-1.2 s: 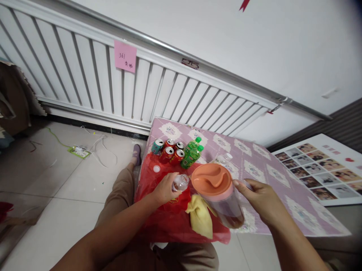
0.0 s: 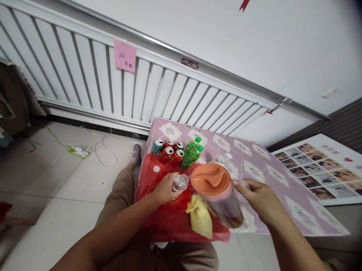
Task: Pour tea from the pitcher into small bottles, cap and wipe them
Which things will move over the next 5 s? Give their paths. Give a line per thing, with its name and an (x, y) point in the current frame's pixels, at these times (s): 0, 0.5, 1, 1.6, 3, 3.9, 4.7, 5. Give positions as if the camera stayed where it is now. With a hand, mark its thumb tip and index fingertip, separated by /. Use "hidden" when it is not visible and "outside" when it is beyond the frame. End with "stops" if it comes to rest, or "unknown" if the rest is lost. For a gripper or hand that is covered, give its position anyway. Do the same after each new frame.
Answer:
right hand: (229, 179)/(244, 195) (227, 178)/(243, 195) (227, 179)/(241, 195) (226, 179)/(239, 194) (223, 179)/(238, 194) stops

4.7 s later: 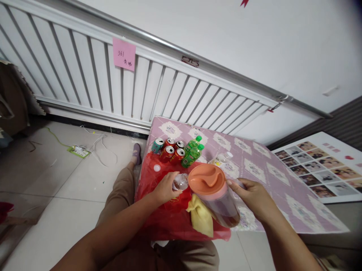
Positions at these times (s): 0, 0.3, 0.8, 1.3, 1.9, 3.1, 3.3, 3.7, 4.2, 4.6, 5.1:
pitcher with orange lid: (213, 193) (213, 193) (213, 193) (212, 194) (213, 194) (212, 194) (212, 194) (211, 196) (219, 204) stops
right hand: (223, 179)/(237, 193) (223, 179)/(237, 194) (224, 180)/(238, 193) (222, 179)/(238, 194) (223, 180)/(237, 194) (222, 179)/(238, 194) (222, 179)/(237, 194) (226, 185)/(238, 200) (239, 202)/(245, 219) (241, 209)/(244, 225) (241, 210)/(238, 220)

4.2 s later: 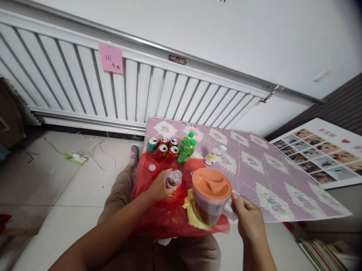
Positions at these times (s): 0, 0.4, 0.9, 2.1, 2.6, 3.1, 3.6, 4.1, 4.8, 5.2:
pitcher with orange lid: (212, 196) (214, 198) (213, 198) hidden (207, 187) stops
right hand: (230, 192)/(237, 208) (233, 199)/(237, 214) (232, 199)/(231, 210) unknown

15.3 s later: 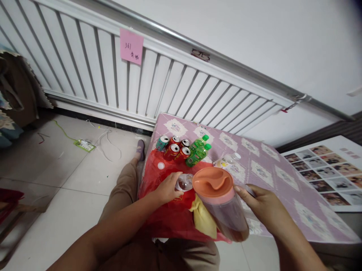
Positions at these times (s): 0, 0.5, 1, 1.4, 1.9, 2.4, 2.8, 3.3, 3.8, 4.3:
pitcher with orange lid: (219, 202) (231, 196) (231, 176) (223, 180) stops
white bottle cap: (161, 166) (161, 166) (161, 166) (161, 166) (161, 166) (161, 166) (161, 165) (178, 206) (197, 201) (193, 177)
left hand: (181, 194)/(183, 174) (181, 194)/(183, 174) (181, 194)/(182, 174) (180, 194)/(182, 174) (180, 194)/(179, 171) (161, 167)/(165, 161) (164, 168)/(165, 164) (177, 212)/(184, 200) (180, 208)/(178, 183) (185, 192)/(186, 173)
right hand: (231, 186)/(243, 200) (254, 186)/(259, 204) (249, 182)/(242, 191) (235, 185)/(228, 193) (242, 197)/(241, 195) (220, 227)/(215, 225) (205, 225)/(199, 226) (188, 211)/(182, 200) (198, 202)/(196, 194) (196, 183)/(189, 172)

